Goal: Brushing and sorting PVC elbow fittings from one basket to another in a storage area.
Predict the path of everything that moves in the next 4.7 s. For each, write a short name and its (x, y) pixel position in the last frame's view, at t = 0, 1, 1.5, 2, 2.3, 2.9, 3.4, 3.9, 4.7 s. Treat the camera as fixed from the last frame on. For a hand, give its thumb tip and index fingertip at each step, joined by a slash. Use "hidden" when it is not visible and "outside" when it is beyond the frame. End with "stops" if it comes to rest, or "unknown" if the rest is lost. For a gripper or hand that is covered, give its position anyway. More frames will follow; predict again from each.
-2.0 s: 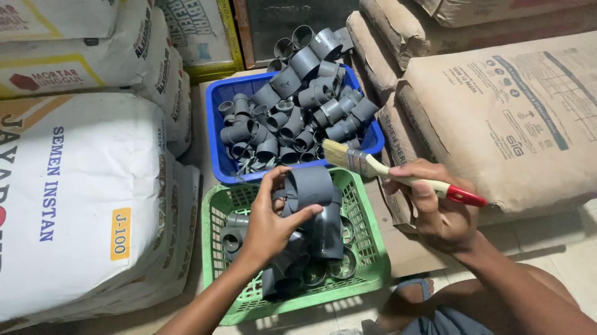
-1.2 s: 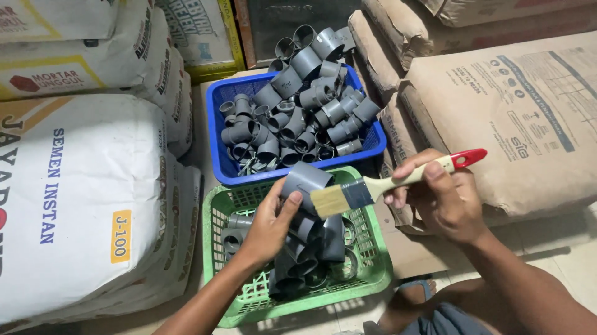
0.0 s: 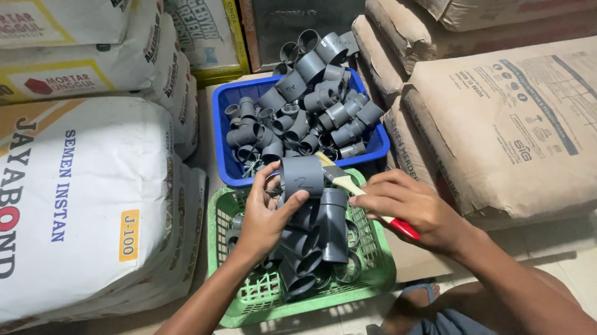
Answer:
paintbrush with red-tipped cream handle: (364, 196) (366, 195) (391, 218) (376, 240) (385, 219) (388, 181) (377, 183) (381, 170) (381, 178)
strung bunch of gray PVC couplings: (298, 221) (301, 226) (307, 230) (305, 229) (306, 231) (302, 239) (295, 238) (294, 232) (295, 232)
left hand: (303, 196)/(279, 163) (298, 190)/(297, 174) (309, 194)/(300, 175) (294, 187)/(290, 173) (305, 191)/(303, 179) (285, 185)/(314, 185) (268, 179)/(303, 187) (258, 169)/(300, 178) (261, 173)/(302, 180)
right hand: (367, 211)/(354, 204) (379, 197)/(358, 195) (417, 224)/(382, 224) (389, 260)/(369, 248) (396, 236)/(372, 228) (412, 159)/(383, 173) (409, 158)/(385, 166) (416, 150)/(392, 157) (406, 166)/(377, 172)

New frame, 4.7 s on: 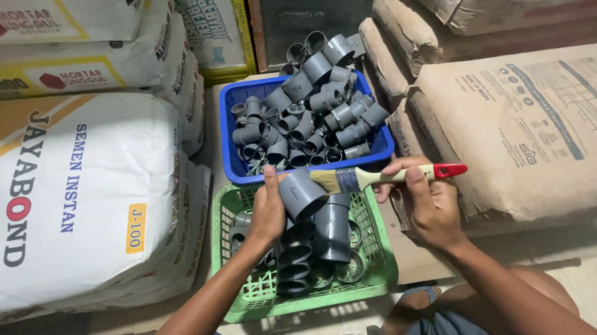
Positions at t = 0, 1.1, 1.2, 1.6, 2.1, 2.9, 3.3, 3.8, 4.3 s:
paintbrush with red-tipped cream handle: (384, 177) (397, 172) (400, 174) (380, 195) (383, 179) (374, 192) (374, 206) (369, 184) (362, 209)
strung bunch of gray PVC couplings: (298, 230) (309, 231) (310, 230) (304, 217) (308, 220) (306, 220) (298, 206) (298, 200) (298, 200)
left hand: (266, 171)/(305, 179) (330, 215)/(308, 172) (335, 221)/(314, 176) (290, 175)/(305, 166) (302, 185)/(312, 170) (305, 179)/(311, 163) (277, 149)/(277, 145) (264, 154)/(255, 151) (278, 143)/(256, 141)
right hand: (409, 165)/(381, 171) (412, 173)/(389, 171) (414, 177)/(391, 176) (404, 205)/(377, 200) (410, 167)/(381, 171) (386, 212)/(367, 195) (399, 206)/(370, 209) (382, 208)/(367, 198) (371, 233)/(357, 220)

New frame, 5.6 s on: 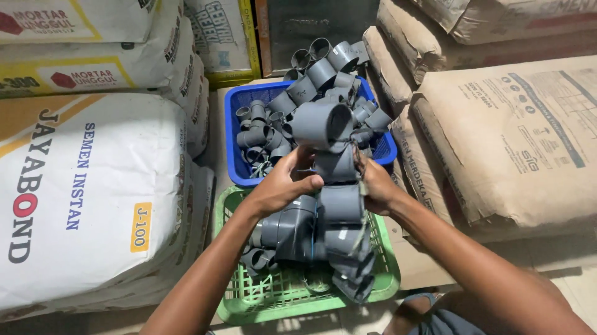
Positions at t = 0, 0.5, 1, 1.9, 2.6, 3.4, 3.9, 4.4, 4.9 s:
paintbrush with red-tipped cream handle: (360, 177) (365, 201) (375, 174) (401, 163) (362, 202) (368, 183) stops
strung bunch of gray PVC couplings: (338, 191) (334, 190) (310, 170) (306, 170) (297, 170) (311, 173) (311, 169) (313, 171) (314, 174)
left hand: (327, 184)/(327, 145) (306, 145)/(337, 144) (281, 130)/(292, 116) (297, 156)/(279, 138) (304, 147)/(281, 137) (318, 166)/(292, 140) (309, 160)/(298, 140) (300, 151)/(301, 151) (296, 149)/(299, 150)
right hand: (351, 146)/(330, 161) (340, 175)/(331, 187) (370, 156)/(356, 167) (434, 147)/(391, 153) (364, 229)/(350, 197) (370, 199)/(353, 179) (374, 200)/(353, 183) stops

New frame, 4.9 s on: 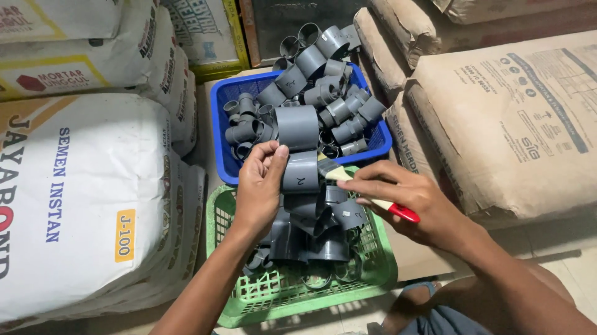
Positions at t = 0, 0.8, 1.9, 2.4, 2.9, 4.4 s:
paintbrush with red-tipped cream handle: (360, 188) (365, 176) (366, 195) (346, 237) (346, 227) (295, 161)
strung bunch of gray PVC couplings: (302, 174) (300, 171) (309, 185) (304, 183) (296, 180) (324, 190)
left hand: (282, 149)/(286, 149) (289, 171)/(285, 131) (285, 160)/(305, 139) (288, 162)/(288, 132) (276, 160)/(273, 131) (291, 155)/(302, 152)
right hand: (368, 204)/(341, 186) (372, 185)/(351, 174) (365, 218)/(357, 197) (342, 251)/(340, 237) (344, 246)/(338, 232) (332, 199)/(334, 153)

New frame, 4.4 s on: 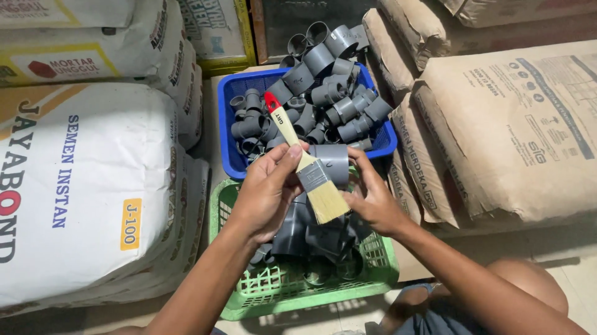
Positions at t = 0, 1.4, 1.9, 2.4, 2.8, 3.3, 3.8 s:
paintbrush with red-tipped cream handle: (301, 156) (255, 156) (279, 168) (301, 178) (303, 181) (294, 174) (302, 173)
strung bunch of gray PVC couplings: (328, 186) (339, 183) (330, 192) (333, 192) (335, 189) (335, 198) (334, 204)
left hand: (298, 150)/(308, 148) (274, 152)/(267, 152) (298, 168)/(302, 163) (309, 185)/(313, 174) (316, 193)/(319, 183) (306, 178)/(309, 170) (313, 178)/(315, 171)
right hand: (336, 195)/(339, 150) (367, 156)/(366, 148) (343, 159)/(344, 151) (348, 156)/(348, 151) (350, 149)/(350, 145) (348, 163)/(344, 158) (347, 168)/(345, 162)

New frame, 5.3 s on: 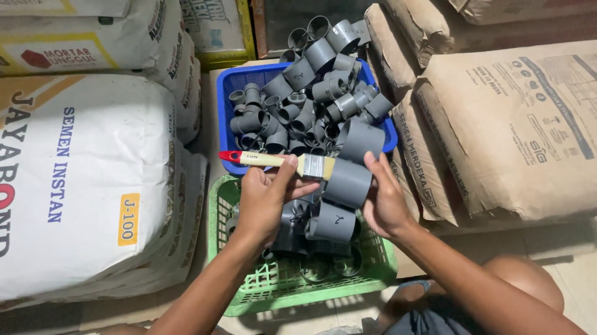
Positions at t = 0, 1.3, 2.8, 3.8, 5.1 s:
paintbrush with red-tipped cream handle: (283, 162) (281, 161) (291, 166) (301, 172) (292, 170)
strung bunch of gray PVC couplings: (345, 186) (344, 191) (350, 186) (355, 176) (354, 170)
left hand: (293, 157)/(294, 160) (293, 158)/(292, 156) (303, 167)/(299, 160) (316, 176)/(315, 169) (304, 170)/(301, 167)
right hand: (374, 160)/(364, 150) (361, 158)/(351, 140) (377, 142)/(353, 144) (381, 143)/(363, 145) (362, 144)/(364, 135)

